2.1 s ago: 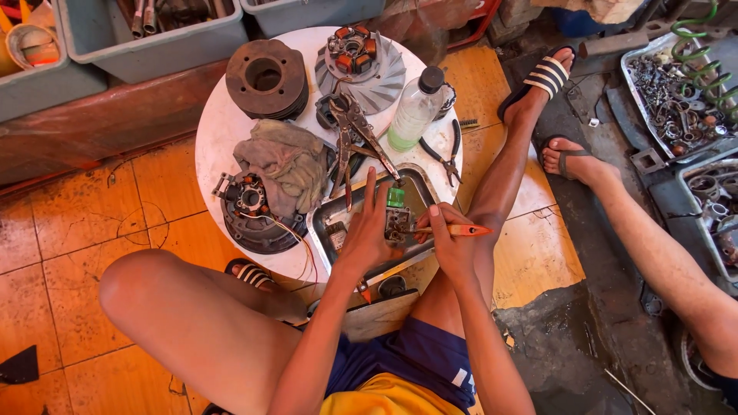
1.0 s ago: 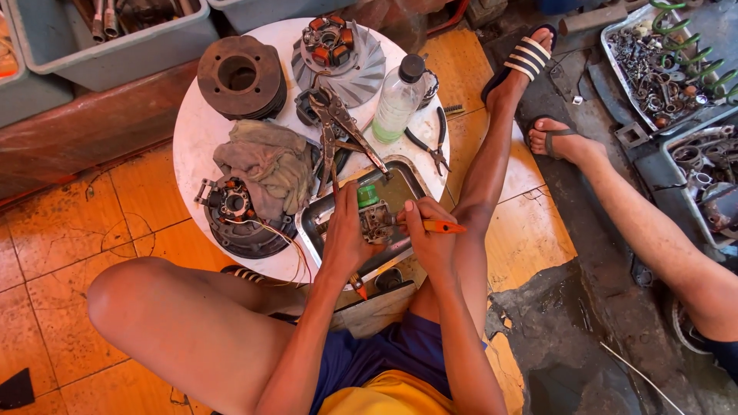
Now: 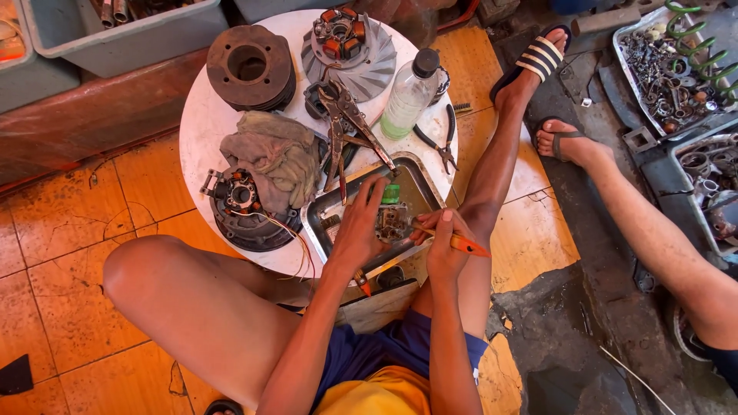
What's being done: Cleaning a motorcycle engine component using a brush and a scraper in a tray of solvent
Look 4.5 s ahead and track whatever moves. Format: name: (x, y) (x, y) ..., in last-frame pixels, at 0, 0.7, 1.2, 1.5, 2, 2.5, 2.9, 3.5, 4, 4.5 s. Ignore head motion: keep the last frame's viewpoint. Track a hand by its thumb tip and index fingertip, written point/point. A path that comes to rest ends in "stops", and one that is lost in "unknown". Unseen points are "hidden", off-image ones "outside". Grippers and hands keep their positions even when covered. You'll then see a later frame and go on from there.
orange-handled paintbrush: (450, 239) (439, 230) (449, 224) (453, 222) (459, 246) (432, 232) (433, 231) (437, 226) stops
left hand: (388, 248)/(390, 182) (385, 247)/(387, 180) (393, 244)/(384, 177) (395, 244)/(385, 181) (402, 233)/(380, 169) (405, 238)/(386, 176) (405, 239)/(389, 176) (405, 244)/(389, 180) stops
right hand: (451, 211)/(426, 229) (431, 203)/(414, 227) (447, 197)/(426, 222) (457, 194)/(433, 219) (459, 212)/(433, 223) (411, 200)/(403, 224) (411, 200)/(402, 227) (416, 195)/(408, 229) stops

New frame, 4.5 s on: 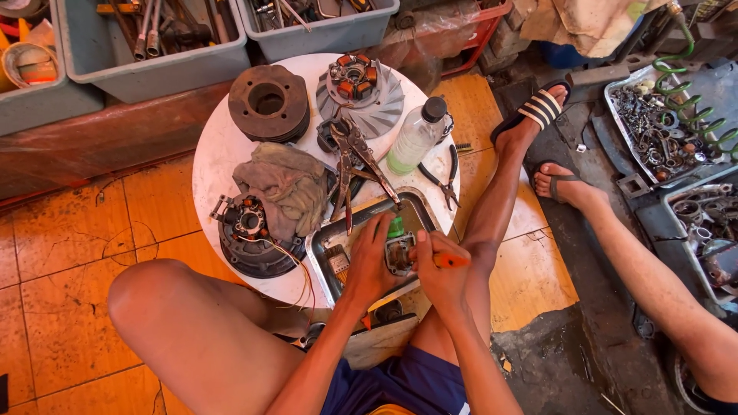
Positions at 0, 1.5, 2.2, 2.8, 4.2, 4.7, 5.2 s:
orange-handled paintbrush: (441, 258) (426, 260) (416, 259) (414, 264) (416, 259) stops
right hand: (420, 232)/(411, 263) (407, 236)/(402, 267) (394, 236)/(397, 269) (389, 241)/(393, 272) (394, 235)/(394, 264) (397, 233)/(388, 257) (393, 236)/(388, 264)

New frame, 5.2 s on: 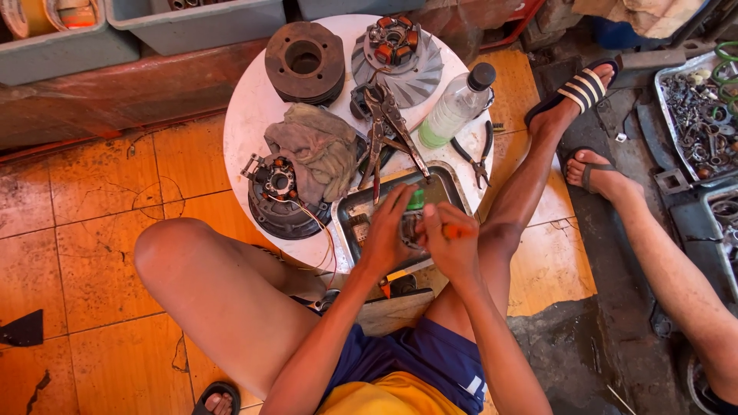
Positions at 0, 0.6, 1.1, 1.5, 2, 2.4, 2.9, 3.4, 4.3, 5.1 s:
orange-handled paintbrush: (445, 231) (448, 234) (482, 241) (476, 202) (472, 168) (461, 177) (480, 170) (474, 194) (442, 192) (449, 192)
left hand: (422, 257)/(419, 188) (421, 245)/(414, 181) (422, 238)/(394, 176) (434, 247)/(407, 193) (410, 257)/(424, 205) (386, 249)/(412, 211) (411, 246)/(419, 202) (387, 245)/(405, 196) (394, 239)/(402, 201) (396, 241)/(407, 204)
right hand: (425, 207)/(416, 235) (430, 206)/(420, 234) (485, 212)/(455, 236) (457, 183)/(449, 195) (446, 160)/(442, 175) (431, 170)/(430, 186) (464, 148)/(452, 172) (447, 182)/(442, 201) (421, 184)/(431, 200) (422, 181)/(427, 201)

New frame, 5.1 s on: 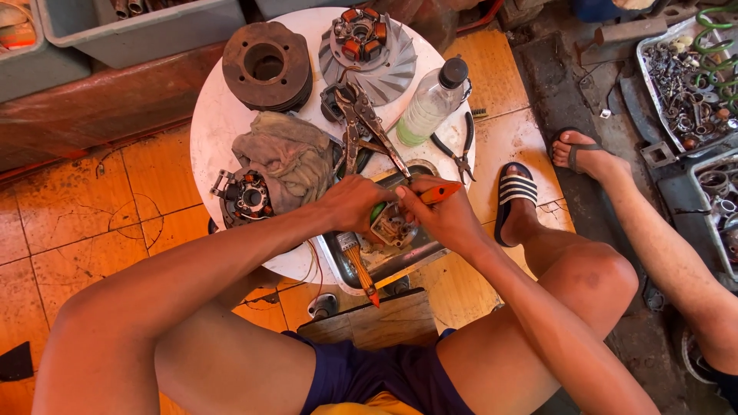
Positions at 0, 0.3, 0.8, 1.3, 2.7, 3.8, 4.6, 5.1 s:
metal carburetor with green cap: (390, 224) (386, 226) (391, 221) (385, 210) (384, 199) stops
orange-handled paintbrush: (427, 198) (425, 194) (425, 198) (445, 196) (425, 210) (413, 210) (383, 265) (395, 266)
left hand: (379, 248)/(387, 208) (372, 249)/(387, 214) (379, 248)/(386, 213) (378, 238)/(392, 191) (385, 229)/(389, 185) (378, 230)/(371, 197) (377, 223)/(375, 193) (378, 226)/(374, 192)
right hand: (398, 189)/(405, 209) (401, 189)/(414, 212) (405, 183)/(422, 208) (422, 177)/(422, 208) (402, 196)/(413, 216) (385, 198)/(394, 214) (369, 248)/(376, 246) (377, 256)/(380, 249)

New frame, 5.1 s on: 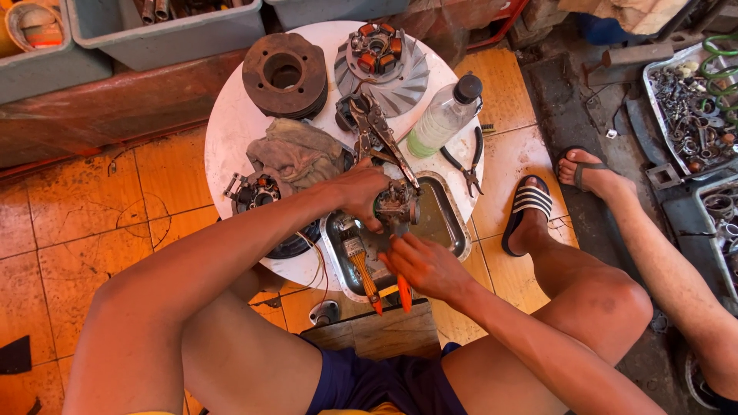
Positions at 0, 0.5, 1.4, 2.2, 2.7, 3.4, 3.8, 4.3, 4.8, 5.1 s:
orange-handled paintbrush: (402, 273) (403, 267) (401, 275) (397, 275) (422, 277) (437, 240) (457, 227) (462, 216) (456, 217) (472, 212)
left hand: (386, 234)/(384, 200) (389, 235)/(379, 204) (391, 235)/(380, 201) (389, 234)/(377, 203) (391, 235)/(376, 202) (391, 237)/(383, 200) (392, 235)/(397, 191) stops
right hand: (385, 263)/(389, 256) (392, 253)/(397, 248) (391, 265)/(393, 258) (391, 273)/(392, 268) (406, 267)/(409, 261) (429, 239)/(444, 254) (444, 215)/(436, 232) (447, 199)/(435, 214) (444, 204)/(432, 218) (469, 192)/(453, 210)

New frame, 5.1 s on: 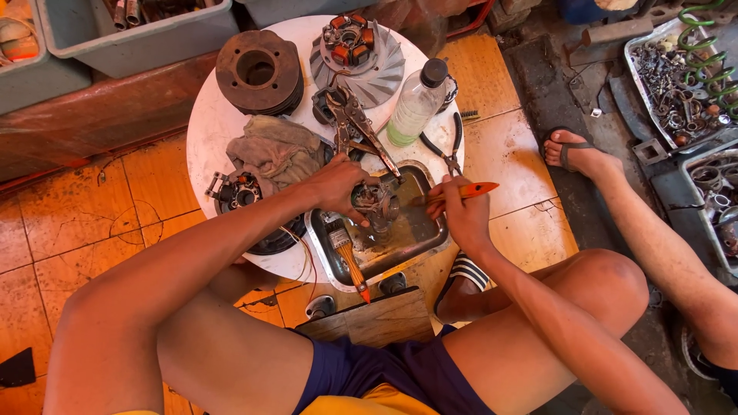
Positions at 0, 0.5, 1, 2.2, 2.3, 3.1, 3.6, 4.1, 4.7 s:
metal carburetor with green cap: (374, 199) (373, 198) (372, 200) (372, 210) (371, 209) (373, 206) (368, 214) (366, 213) (383, 209)
orange-handled paintbrush: (450, 195) (438, 204) (436, 209) (447, 190) (443, 194) (432, 194) (441, 190) (439, 191) (457, 180)
left hand: (368, 230)/(379, 184) (372, 226)/(377, 181) (373, 230)/(376, 184) (362, 225)/(381, 191) (361, 226)/(377, 193) (366, 230)/(382, 193) (357, 222)/(383, 195) (351, 219)/(377, 193) (377, 237)/(387, 197)
right hand: (445, 175)/(432, 194) (429, 192)/(416, 205) (423, 195)/(410, 207) (439, 173)/(422, 195) (438, 175)/(417, 199) (420, 177)/(410, 202) (429, 172)/(417, 195) (430, 173)/(417, 195) (449, 157)/(432, 186)

